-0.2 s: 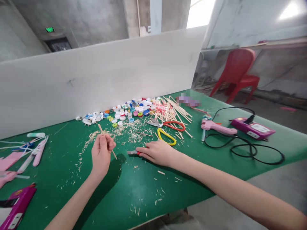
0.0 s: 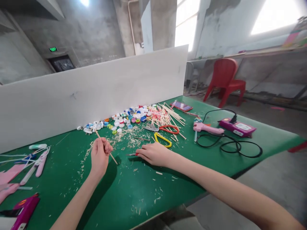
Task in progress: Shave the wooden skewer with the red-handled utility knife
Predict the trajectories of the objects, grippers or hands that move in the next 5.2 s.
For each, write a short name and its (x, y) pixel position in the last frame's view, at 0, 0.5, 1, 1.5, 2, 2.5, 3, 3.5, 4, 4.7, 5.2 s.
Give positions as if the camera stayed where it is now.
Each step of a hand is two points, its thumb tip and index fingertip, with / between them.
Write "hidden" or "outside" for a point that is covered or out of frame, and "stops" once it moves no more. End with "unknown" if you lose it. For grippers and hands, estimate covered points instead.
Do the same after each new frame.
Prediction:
wooden skewer: (106, 147) (105, 150) (101, 149) stops
red-handled utility knife: (138, 155) (127, 162) (120, 163) (119, 160) (119, 161) (121, 164) (118, 162) (118, 162) (120, 163) stops
right hand: (139, 156)/(138, 152) (139, 160)/(124, 159) (132, 163)/(119, 161) (130, 160)/(118, 158) (134, 161)/(117, 159) (134, 161)/(117, 162) (134, 159)/(116, 160) (128, 162)/(117, 159) (132, 162)/(117, 161) (134, 161)/(117, 161) (135, 161)/(117, 162)

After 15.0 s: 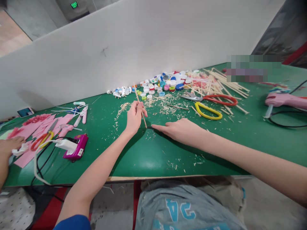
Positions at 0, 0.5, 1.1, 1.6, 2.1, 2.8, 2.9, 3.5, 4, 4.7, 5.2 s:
right hand: (169, 130)/(153, 125) (170, 128)/(152, 124) (168, 128)/(152, 124) (168, 128)/(151, 125) (162, 130)/(152, 126) (169, 127)/(152, 123) (168, 127)/(151, 122) (163, 129)/(152, 124) (162, 130)/(152, 125) (167, 128)/(152, 124) (163, 128)/(152, 123)

